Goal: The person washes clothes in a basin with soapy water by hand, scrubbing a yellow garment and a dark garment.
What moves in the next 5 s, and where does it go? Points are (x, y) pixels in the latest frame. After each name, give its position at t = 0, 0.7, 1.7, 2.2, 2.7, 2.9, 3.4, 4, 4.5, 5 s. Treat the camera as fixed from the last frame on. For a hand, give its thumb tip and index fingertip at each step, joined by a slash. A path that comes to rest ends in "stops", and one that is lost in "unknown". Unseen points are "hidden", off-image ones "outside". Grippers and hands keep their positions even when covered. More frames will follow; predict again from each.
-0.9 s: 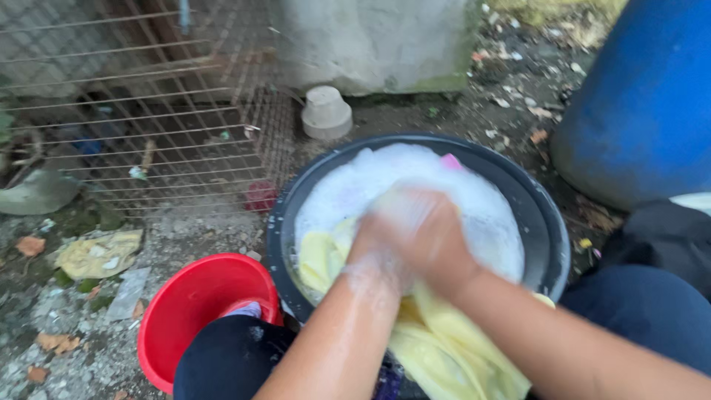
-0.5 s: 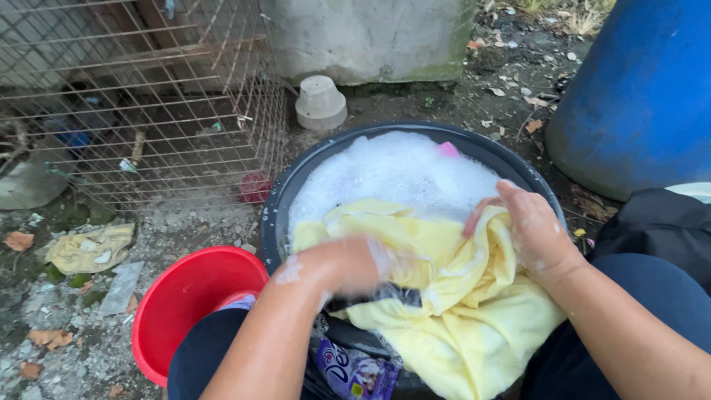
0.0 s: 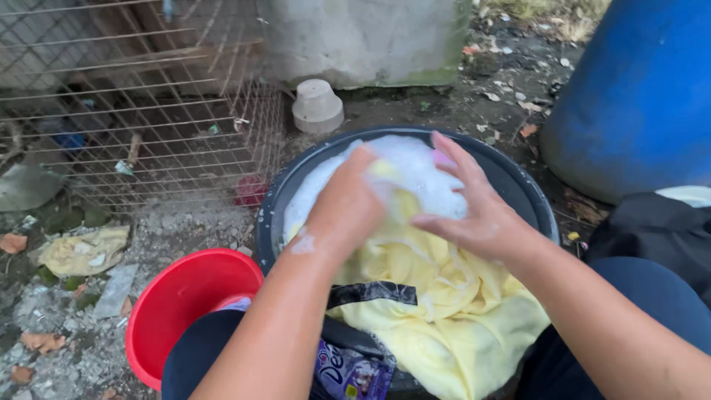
yellow garment with black trim: (428, 283) (424, 304) (445, 267) (429, 290) (429, 294) (430, 253) (411, 244) (410, 305) (428, 271) (437, 284)
left hand: (383, 186)/(377, 164) (360, 176)/(380, 179) (406, 169)/(385, 158) (387, 146)/(432, 159) (391, 172)/(413, 185) (393, 154)/(397, 173) (271, 110)/(312, 110) (364, 170)/(398, 175) (401, 223)/(393, 220) (368, 170)/(405, 177)
right hand: (421, 211)/(438, 147) (352, 185)/(358, 192) (410, 146)/(413, 156) (365, 188)/(364, 171) (360, 217)/(366, 202) (420, 132)/(428, 140) (401, 186)/(400, 178) (367, 194)/(377, 184) (423, 114)/(424, 106) (380, 198)/(387, 178)

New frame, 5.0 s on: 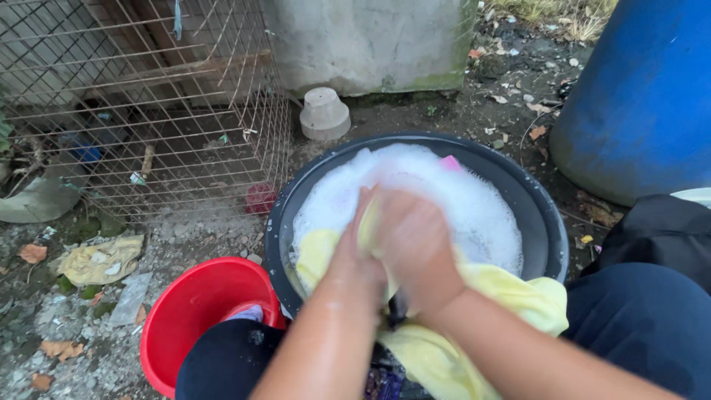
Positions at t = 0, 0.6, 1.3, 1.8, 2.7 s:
yellow garment with black trim: (450, 294) (433, 286) (459, 293) (440, 314) (432, 306)
left hand: (380, 178)/(417, 185) (391, 199)/(403, 221) (346, 173)/(380, 181) (383, 195)/(409, 198) (402, 183)/(426, 194)
right hand: (392, 207)/(399, 186) (446, 165)/(444, 183) (377, 201)/(374, 217) (352, 239)/(353, 235) (374, 190)/(371, 193)

